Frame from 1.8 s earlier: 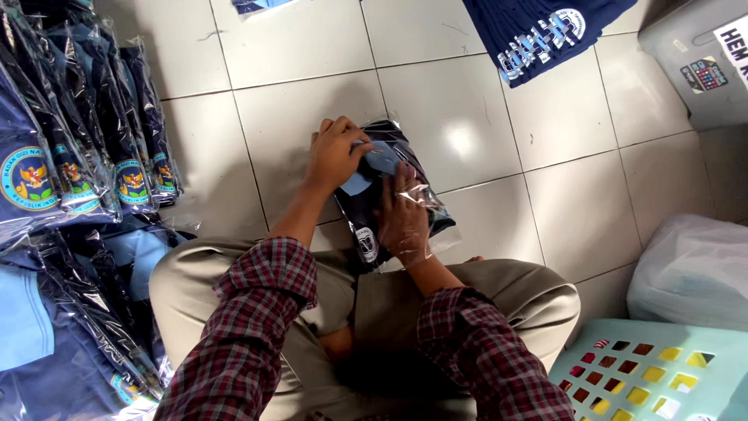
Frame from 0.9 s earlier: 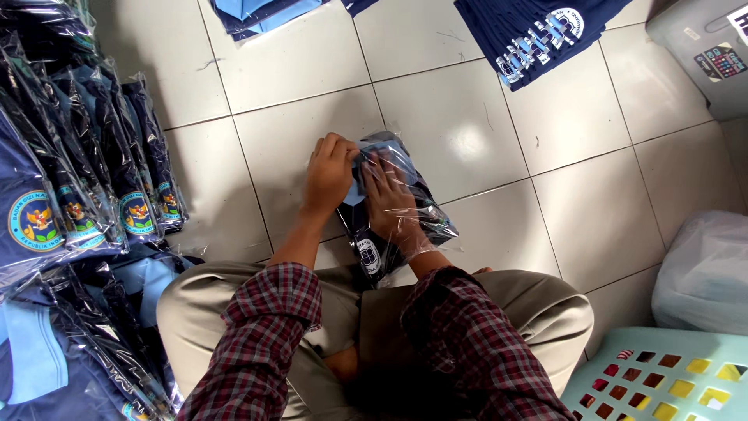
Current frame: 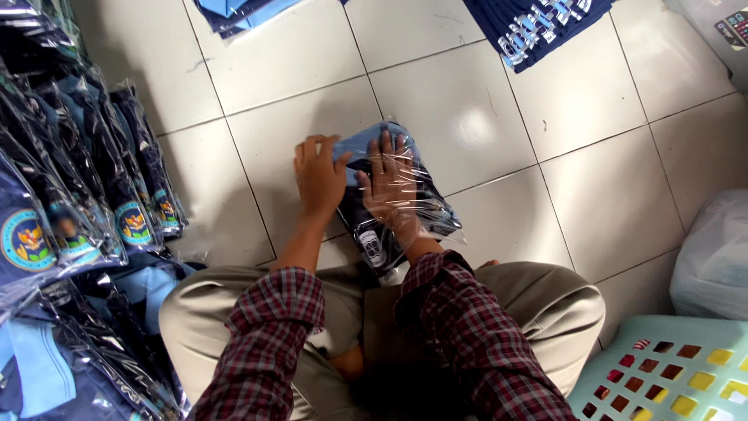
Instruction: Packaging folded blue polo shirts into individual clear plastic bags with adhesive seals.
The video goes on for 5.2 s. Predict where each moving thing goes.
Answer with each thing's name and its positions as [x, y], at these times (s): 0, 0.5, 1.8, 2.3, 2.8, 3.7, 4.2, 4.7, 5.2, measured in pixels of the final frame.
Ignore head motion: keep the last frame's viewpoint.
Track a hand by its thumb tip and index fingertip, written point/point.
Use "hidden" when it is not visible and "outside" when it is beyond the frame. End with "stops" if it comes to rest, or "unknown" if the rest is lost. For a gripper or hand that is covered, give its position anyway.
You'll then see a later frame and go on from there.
folded blue polo shirt in clear plastic bag: [389, 199] [386, 198] [385, 197] [405, 276] [404, 273] [400, 288] [410, 295] [401, 272] [387, 245]
left hand: [350, 152]/[336, 140] [334, 154]/[299, 153] [367, 213]/[325, 200] [348, 258]/[350, 236] [378, 299]/[358, 268] [370, 275]/[347, 265] [376, 286]/[355, 273] [370, 292]/[351, 246] [353, 233]/[335, 224]
right hand: [355, 173]/[370, 139] [386, 230]/[413, 191] [440, 204]/[448, 198] [496, 233]/[469, 236] [468, 250]/[473, 241] [475, 289]/[484, 255] [499, 281]/[523, 285] [450, 277]/[450, 241] [454, 217]/[455, 220]

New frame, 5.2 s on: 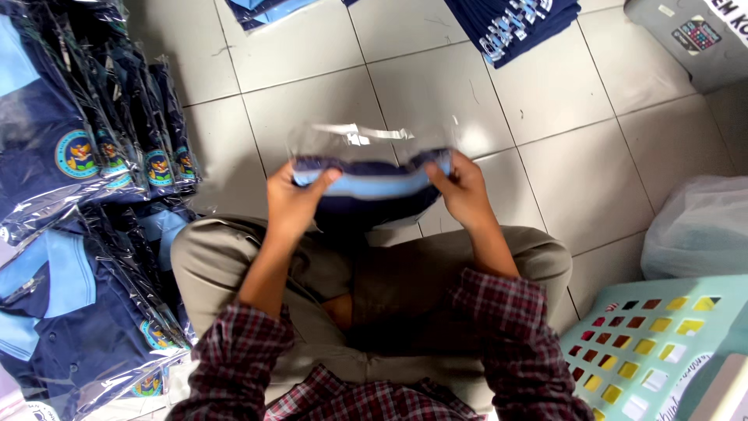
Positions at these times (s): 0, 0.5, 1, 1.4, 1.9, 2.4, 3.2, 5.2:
folded blue polo shirt in clear plastic bag: [372, 187] [360, 169] [364, 194] [365, 205] [366, 201] [363, 207] [368, 203] [365, 209]
left hand: [342, 171]/[328, 164] [327, 157]/[318, 153] [326, 173]/[319, 167] [321, 170]/[317, 157] [410, 230]/[411, 222] [412, 205]/[417, 197] [436, 214]/[437, 219] [53, 169]/[84, 199]
right hand: [429, 168]/[430, 170] [431, 153]/[427, 140] [431, 171]/[431, 168] [431, 191]/[432, 186] [437, 206]/[429, 216] [427, 229]/[423, 218] [437, 221]/[434, 219] [447, 211]/[439, 212]

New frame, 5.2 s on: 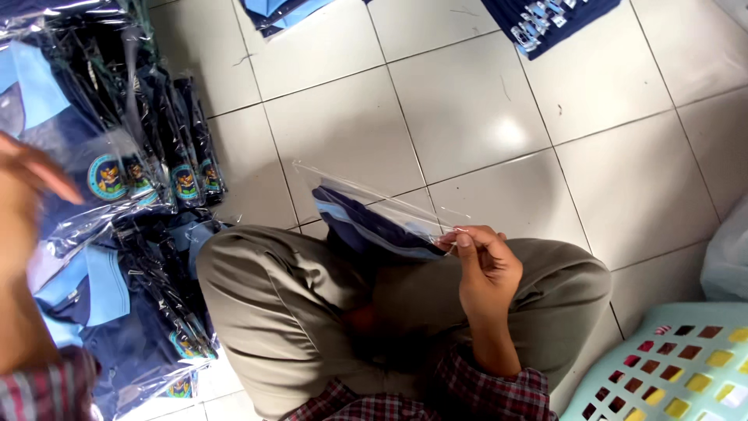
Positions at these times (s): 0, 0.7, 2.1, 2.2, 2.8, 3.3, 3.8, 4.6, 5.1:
folded blue polo shirt in clear plastic bag: [376, 230] [369, 226] [391, 195] [395, 183] [402, 142] [396, 168] [390, 171] [390, 163] [390, 161]
left hand: [75, 200]/[105, 227] [217, 403]/[221, 394] unknown
right hand: [464, 234]/[455, 234] [455, 228]/[447, 228] [447, 114]/[443, 112] [448, 103]/[444, 102] [470, 79]/[469, 76] [433, 119]/[459, 113] [445, 115]/[448, 111] [449, 100]/[444, 103] [452, 87]/[446, 107]

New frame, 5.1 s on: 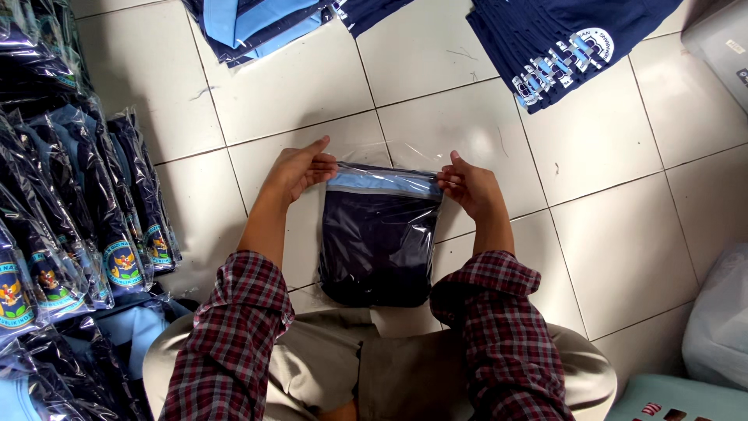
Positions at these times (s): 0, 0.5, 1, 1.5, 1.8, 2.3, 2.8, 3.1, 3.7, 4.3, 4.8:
left hand: [329, 135]/[334, 159] [331, 143]/[330, 140] [326, 149]/[327, 144] [324, 150]/[329, 153] [327, 164]/[325, 160] [325, 191]/[322, 182] [328, 201]/[323, 196] [378, 199]/[373, 170] [391, 208]/[384, 175] [368, 267]/[326, 222] [357, 259]/[321, 245]
right hand: [453, 150]/[444, 170] [449, 156]/[447, 154] [455, 160]/[450, 155] [455, 159]/[450, 167] [449, 181]/[452, 172] [448, 201]/[456, 195] [441, 204]/[454, 202] [422, 202]/[427, 177] [394, 210]/[404, 178] [376, 253]/[388, 221] [410, 243]/[446, 230]

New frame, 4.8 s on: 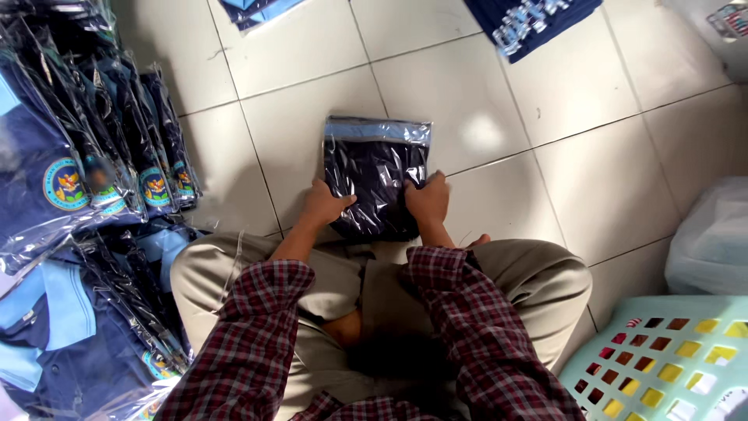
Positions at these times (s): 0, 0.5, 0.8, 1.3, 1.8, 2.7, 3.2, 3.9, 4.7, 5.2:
folded blue polo shirt in clear plastic bag: [376, 178] [386, 121] [343, 276] [301, 326] [278, 361] [259, 328] [280, 312] [280, 317] [284, 309] [284, 311]
left hand: [355, 197]/[323, 189] [327, 185]/[315, 163] [278, 256]/[257, 231] [236, 330]/[207, 288] [197, 374]/[181, 353] [229, 287]/[200, 269] [261, 276]/[249, 260] [245, 271]/[246, 262] [235, 262]/[230, 236] [244, 286]/[240, 253]
right hand: [403, 185]/[435, 174] [420, 175]/[437, 150] [408, 240]/[430, 188] [355, 313]/[351, 281] [348, 343]/[341, 297] [227, 253]/[212, 227] [306, 244]/[300, 231] [271, 291]/[272, 284] [261, 270]/[260, 264] [267, 273]/[266, 250]

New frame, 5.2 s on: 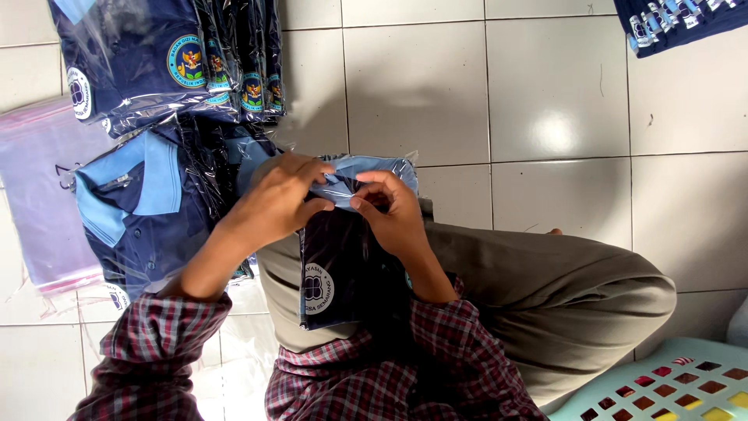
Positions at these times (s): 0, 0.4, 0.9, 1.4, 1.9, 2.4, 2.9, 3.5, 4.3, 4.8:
folded blue polo shirt in clear plastic bag: [359, 242] [363, 246] [364, 249] [363, 246] [371, 243] [379, 241] [439, 120] [435, 124] [436, 121] [426, 123]
left hand: [329, 208]/[332, 175] [338, 227]/[335, 194] [345, 209]/[342, 202] [359, 214]/[349, 188] [334, 189]/[325, 162] [337, 235]/[365, 228] [405, 82]/[399, 83] [452, 84]/[454, 72] [449, 72]/[445, 73] [449, 34]/[445, 34]
right hand: [352, 201]/[356, 179] [372, 198]/[371, 186] [359, 227]/[366, 209] [373, 222]/[372, 206] [380, 215]/[382, 210] [437, 249]/[414, 207] [482, 135]/[472, 136] [435, 137]/[451, 110] [437, 133]/[451, 109] [426, 138]/[439, 109]

